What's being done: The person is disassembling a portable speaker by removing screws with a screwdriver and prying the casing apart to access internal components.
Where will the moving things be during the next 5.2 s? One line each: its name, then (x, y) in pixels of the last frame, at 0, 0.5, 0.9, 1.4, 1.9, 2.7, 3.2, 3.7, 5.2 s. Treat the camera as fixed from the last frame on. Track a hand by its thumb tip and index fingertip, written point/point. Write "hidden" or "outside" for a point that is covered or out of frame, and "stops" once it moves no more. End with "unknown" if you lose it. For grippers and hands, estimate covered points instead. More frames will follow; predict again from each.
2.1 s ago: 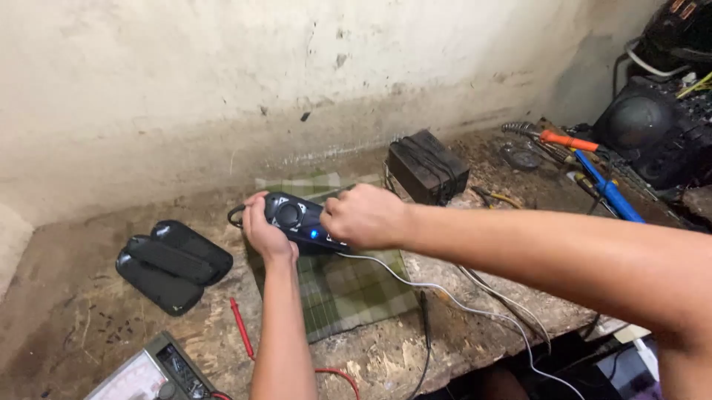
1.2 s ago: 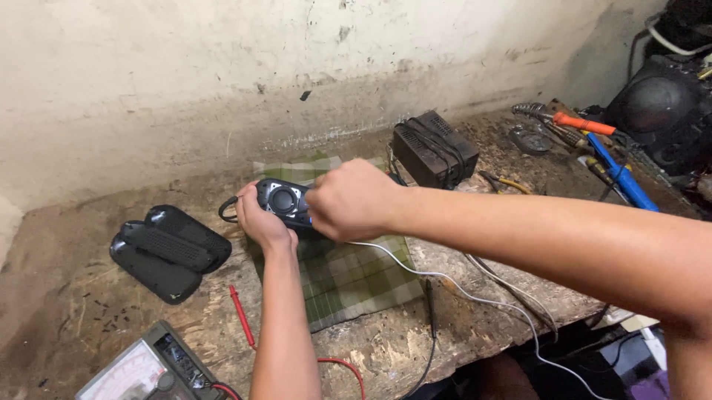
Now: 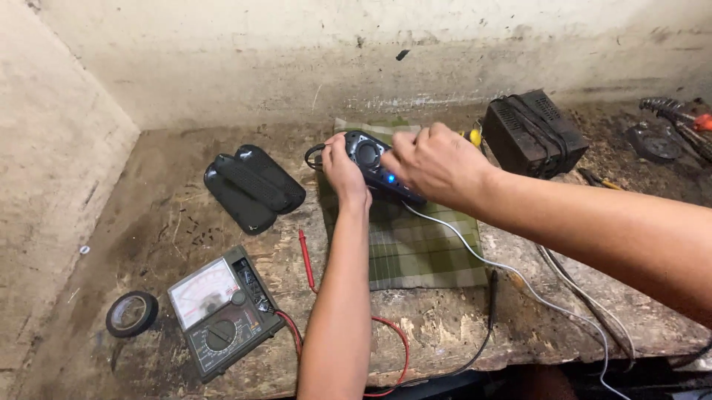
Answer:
black portable speaker: (384, 169) (388, 166) (382, 161) (368, 155) (367, 155) (371, 155) (392, 165) (402, 171) (379, 179)
round speaker driver with silver frame: (367, 153) (376, 152) (377, 151) (365, 144) (367, 145) (367, 150) (371, 153) (377, 156) (356, 170)
yellow and black screwdriver: (474, 137) (487, 131) (468, 129) (456, 117) (463, 120) (419, 158) (390, 183) hidden (495, 230)
left hand: (345, 136)/(351, 134) (348, 133)/(353, 133) (348, 131)/(352, 131) (347, 132)/(350, 132) (345, 132)/(349, 131) (348, 132)/(357, 131) (332, 147)/(327, 146) (345, 138)/(347, 142) unknown
right hand: (413, 159)/(407, 153) (423, 158)/(425, 165) (404, 168)/(408, 161) (391, 163)/(389, 156) (391, 160)/(387, 155) (379, 168)/(381, 162) (283, 194)/(278, 183) (237, 216)/(218, 209) (398, 213)/(422, 149)

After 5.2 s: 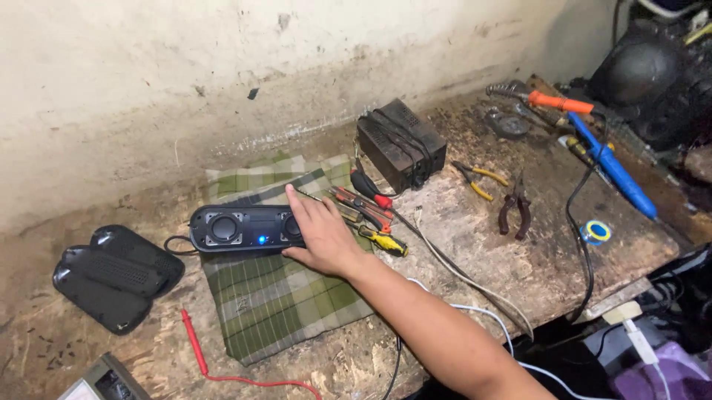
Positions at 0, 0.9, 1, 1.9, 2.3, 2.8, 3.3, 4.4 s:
black portable speaker: (254, 229) (258, 230) (262, 229) (257, 233) (265, 215) (276, 212) (274, 217) (267, 222)
round speaker driver with silver frame: (224, 228) (229, 228) (233, 227) (225, 234) (235, 205) (246, 197) (245, 204) (244, 208)
analog multimeter: (102, 384) outside outside outside stops
orange utility knife: (363, 209) (363, 209) (363, 209) (363, 209) (363, 209) (349, 198) (343, 190) (244, 193)
right hand: (286, 256)/(289, 187) (287, 255)/(287, 187) (289, 255)/(290, 187) (289, 257)/(287, 192) (289, 249)/(298, 187) (360, 205)/(358, 196) (353, 206)/(363, 189) (267, 197)/(260, 187)

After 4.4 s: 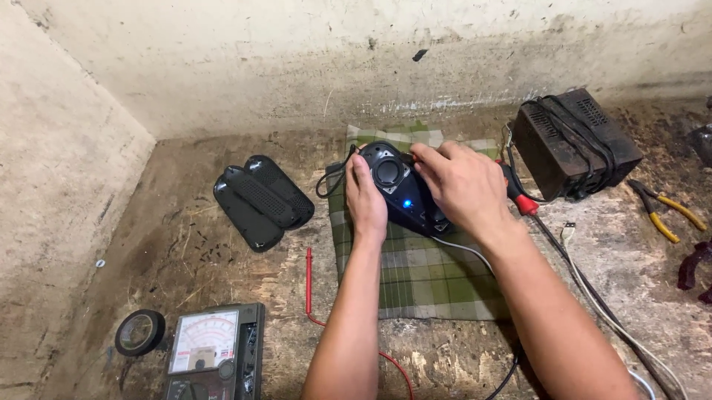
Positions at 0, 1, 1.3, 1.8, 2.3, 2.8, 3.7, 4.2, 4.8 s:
black portable speaker: (405, 191) (413, 192) (415, 196) (413, 196) (414, 196) (399, 181) (418, 194) (419, 202) (416, 200)
round speaker driver with silver frame: (387, 171) (392, 173) (394, 177) (393, 176) (392, 173) (393, 171) (447, 169) (454, 197) (447, 200)
orange utility knife: (409, 158) (421, 162) hidden hidden hidden (489, 193) stops
left hand: (354, 159)/(360, 153) (364, 155)/(371, 147) (368, 156)/(377, 145) (357, 158)/(369, 144) (361, 155)/(372, 144) (366, 154)/(368, 144) (362, 165)/(376, 143) (360, 186)/(385, 151) (360, 181)/(376, 153)
right hand: (419, 166)/(414, 154) (423, 168)/(424, 160) (414, 171)/(429, 169) (414, 173)/(427, 170) (455, 140)/(458, 136) (390, 196)/(398, 145) (449, 187)/(473, 131) (446, 214)/(471, 177) (435, 215)/(461, 187)

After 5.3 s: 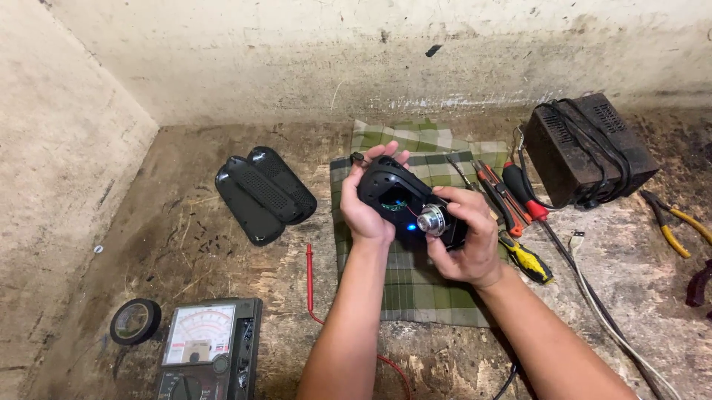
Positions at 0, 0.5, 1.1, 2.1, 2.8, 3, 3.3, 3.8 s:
round speaker driver with silver frame: (433, 220) (439, 202) (435, 215) (451, 212) (439, 203) (439, 201) (433, 192) (407, 193)
right hand: (427, 230)/(450, 210) (431, 217)/(460, 184) (431, 220)/(451, 200) (443, 215)/(465, 193) (427, 220)/(461, 180) (426, 218)/(465, 178) (413, 209)/(458, 176) (392, 209)/(411, 189)

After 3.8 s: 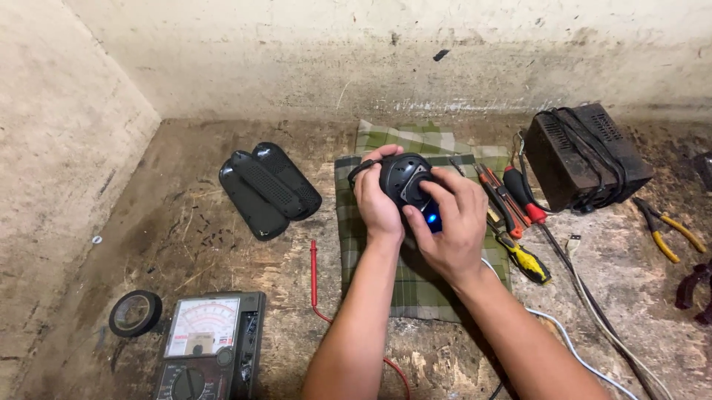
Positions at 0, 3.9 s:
round speaker driver with silver frame: (419, 189) (394, 172)
left hand: (380, 166)/(395, 149) (397, 150)/(368, 155)

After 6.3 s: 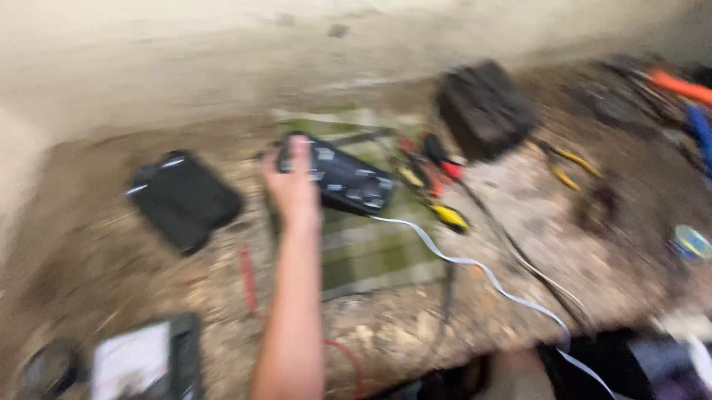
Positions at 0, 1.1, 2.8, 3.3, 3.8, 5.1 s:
yellow and black screwdriver: (446, 214) (446, 214) (446, 214) (446, 214) (446, 214) (453, 167)
white USB charging cable: (495, 283) (598, 308) hidden hidden (438, 264) (438, 264)
left hand: (300, 138)/(278, 150) (292, 144)/(285, 144) (306, 133)/(287, 138) (305, 132)/(286, 135) (288, 133)/(286, 138) (284, 141)/(281, 137)
right hand: (697, 348)/(698, 340) outside unknown

